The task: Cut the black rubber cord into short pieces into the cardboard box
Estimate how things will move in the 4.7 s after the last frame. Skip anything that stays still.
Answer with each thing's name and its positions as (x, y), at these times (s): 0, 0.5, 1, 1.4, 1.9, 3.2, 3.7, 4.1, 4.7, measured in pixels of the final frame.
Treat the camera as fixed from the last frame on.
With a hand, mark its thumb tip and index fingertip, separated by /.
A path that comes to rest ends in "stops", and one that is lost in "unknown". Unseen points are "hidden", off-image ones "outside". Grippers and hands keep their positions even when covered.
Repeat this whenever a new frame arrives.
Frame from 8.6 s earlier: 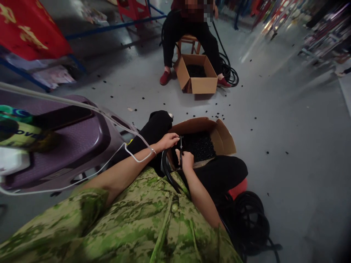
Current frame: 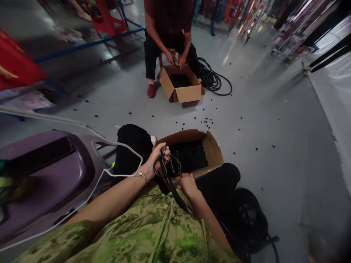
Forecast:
black-handled scissors: (166, 162) (167, 158) (163, 159) (168, 158) (176, 156) (172, 158) stops
long black rubber cord: (174, 191) (175, 188) (172, 188) (173, 183) (168, 183) (159, 180) stops
left hand: (168, 143)/(168, 147) (165, 141)/(167, 144) (161, 142)/(162, 144) (164, 141)/(165, 145) (176, 145)/(174, 150) (170, 151)/(167, 155) (172, 152)/(168, 155) (171, 150)/(167, 153) (173, 153)/(169, 155)

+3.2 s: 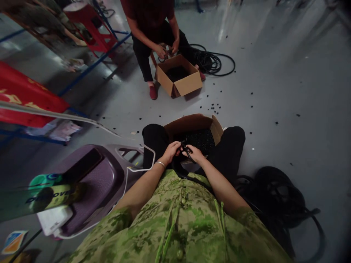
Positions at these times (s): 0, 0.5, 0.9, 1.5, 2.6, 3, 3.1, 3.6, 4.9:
left hand: (183, 143)/(181, 147) (184, 143)/(182, 148) (183, 142)/(181, 146) (185, 144)/(183, 148) (184, 143)/(184, 146) (188, 148)/(185, 152) (188, 148)/(186, 153) (180, 142)/(180, 144) (185, 144)/(185, 147)
right hand: (183, 153)/(184, 148) (184, 153)/(184, 150) (185, 154)/(185, 149) (185, 153)/(186, 146) (188, 152)/(190, 149) (188, 152)/(190, 148) (189, 151)/(191, 149) (187, 151)/(187, 146) (185, 153)/(185, 146)

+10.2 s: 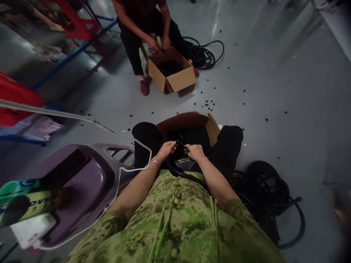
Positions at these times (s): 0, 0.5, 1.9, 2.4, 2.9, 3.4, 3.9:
right hand: (185, 150)/(186, 148) (183, 149)/(184, 144) (180, 152)/(179, 145) (181, 151)/(180, 146) (184, 151)/(183, 148) stops

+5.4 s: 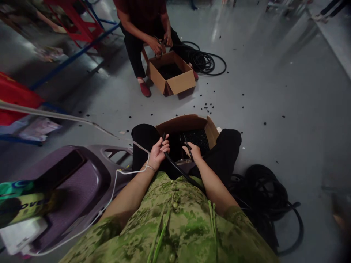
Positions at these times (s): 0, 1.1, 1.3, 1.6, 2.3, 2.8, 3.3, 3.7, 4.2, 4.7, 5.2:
black-handled scissors: (188, 148) (184, 151) stops
left hand: (163, 136)/(169, 136) (177, 147)/(179, 145) (177, 146)/(179, 145) (177, 146)/(179, 145) (177, 146)/(179, 146) (176, 143)/(177, 145) (174, 141)/(176, 146) (178, 144)/(178, 149) (177, 143)/(179, 148) (177, 144)/(176, 144) (177, 143)/(175, 147)
right hand: (183, 147)/(185, 143) (180, 154)/(178, 147) (180, 154)/(178, 147) (179, 154)/(178, 147) (181, 154)/(180, 149) (183, 153)/(182, 150) (180, 155)/(179, 148) (180, 154)/(179, 148) (181, 153)/(180, 149) (182, 153)/(181, 151) (181, 154)/(181, 153)

